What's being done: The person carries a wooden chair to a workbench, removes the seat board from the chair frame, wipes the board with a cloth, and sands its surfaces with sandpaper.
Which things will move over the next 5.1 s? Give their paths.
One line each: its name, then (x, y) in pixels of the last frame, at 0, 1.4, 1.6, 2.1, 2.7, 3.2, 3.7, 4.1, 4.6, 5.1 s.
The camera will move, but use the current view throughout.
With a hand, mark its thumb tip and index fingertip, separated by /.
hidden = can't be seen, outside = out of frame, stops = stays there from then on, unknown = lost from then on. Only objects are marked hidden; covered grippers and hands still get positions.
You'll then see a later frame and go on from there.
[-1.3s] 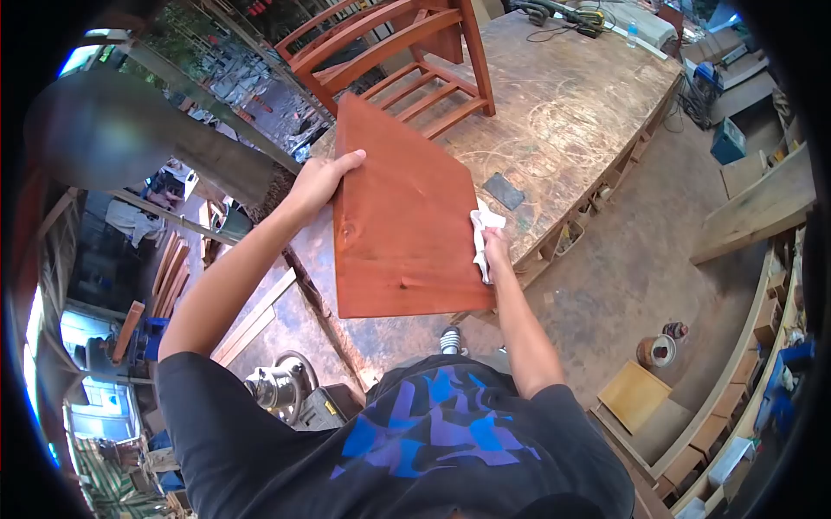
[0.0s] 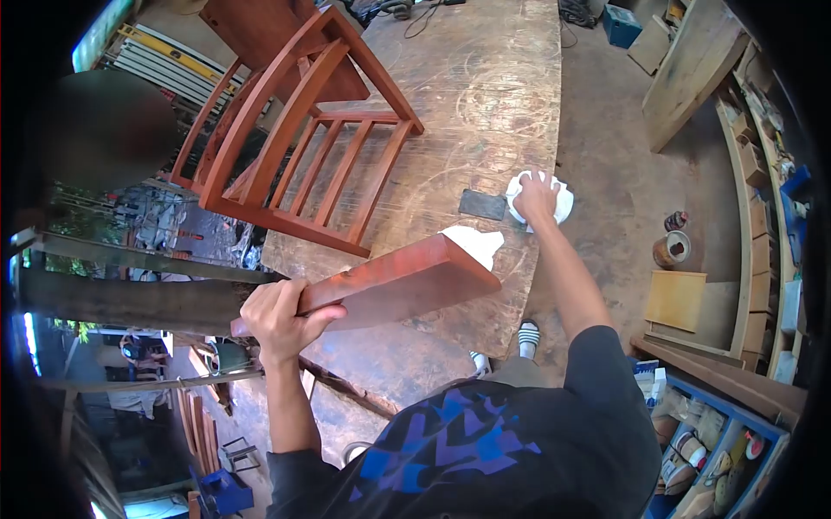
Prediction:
reddish wooden seat board: (383, 285) (433, 259) (434, 259) (420, 258) (418, 258) (404, 259) (392, 266) (379, 275) (354, 303) (321, 320)
white wiping cloth: (540, 200) (535, 200) (535, 200) (535, 200) (535, 200) (535, 200) (531, 207) (494, 254) (502, 114) (458, 215)
dark sandpaper piece: (482, 204) (504, 249) (493, 246) (487, 241) (487, 241) (484, 238) (475, 170) stops
left hand: (352, 312)/(303, 292) (388, 274)/(341, 257) (390, 275)/(342, 260) (388, 269)/(335, 263) (386, 275)/(336, 262) (384, 274)/(342, 258) (379, 267)/(340, 256) (371, 268)/(332, 259) (351, 274)/(327, 246) (304, 281)/(318, 268)
right hand: (524, 190)/(520, 181) (518, 257)/(515, 246) (503, 268)/(502, 249) (502, 270)/(495, 242) (504, 267)/(496, 239) (515, 252)/(498, 227) (537, 208)/(540, 199) (496, 239)/(494, 236) (481, 131)/(488, 98) (431, 245)/(440, 234)

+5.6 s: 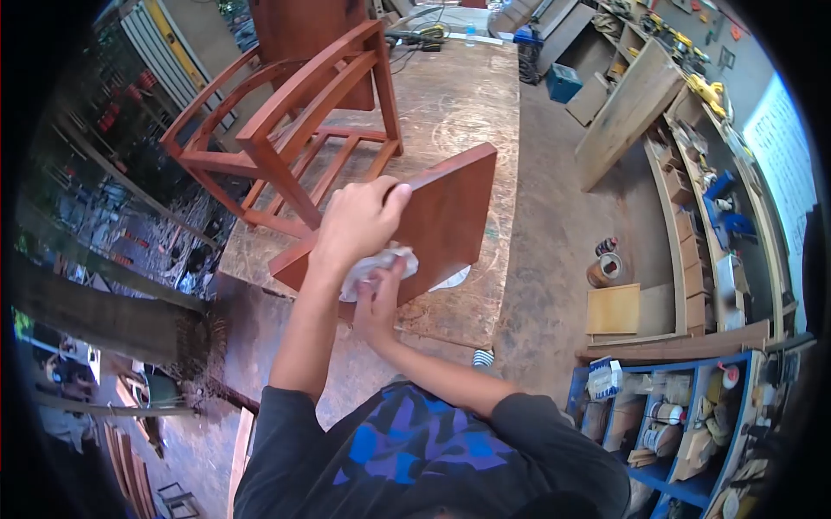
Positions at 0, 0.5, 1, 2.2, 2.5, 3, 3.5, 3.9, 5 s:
reddish wooden seat board: (413, 231) (403, 241) (483, 189) (603, 238) (630, 232) (621, 173) (582, 107) (538, 108) (489, 115)
white wiping cloth: (377, 271) (486, 210) hidden (476, 225) stops
left hand: (409, 191)/(395, 187) (403, 201)/(377, 198) (378, 82)/(380, 101) (610, 388)/(629, 340) (640, 266)/(646, 234) (658, 211)/(650, 183) (632, 180)/(625, 151) (558, 157)/(543, 145) (464, 190)/(451, 197)
right hand: (377, 281)/(383, 265) (495, 198)/(498, 194) (612, 268)/(582, 216) (653, 306)/(644, 274) (672, 285)/(662, 259) (666, 199)/(644, 187) (631, 127)/(613, 121) (582, 107)/(567, 108) (534, 110)/(534, 119)

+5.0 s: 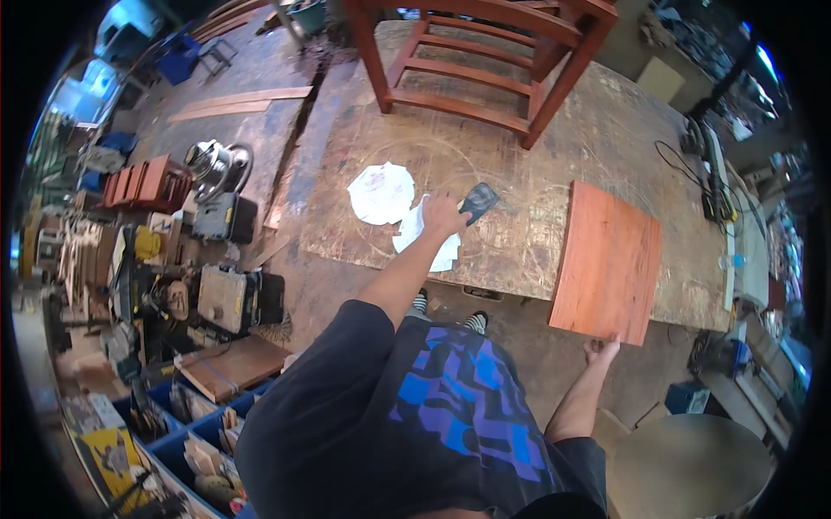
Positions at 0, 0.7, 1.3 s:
dark sandpaper piece: (478, 202) (574, 295) (638, 295)
left hand: (469, 216)/(458, 201) (557, 302)/(563, 307) (580, 348)/(580, 351)
right hand: (619, 333)/(610, 336) (539, 325)/(577, 300) (644, 317)/(645, 298)

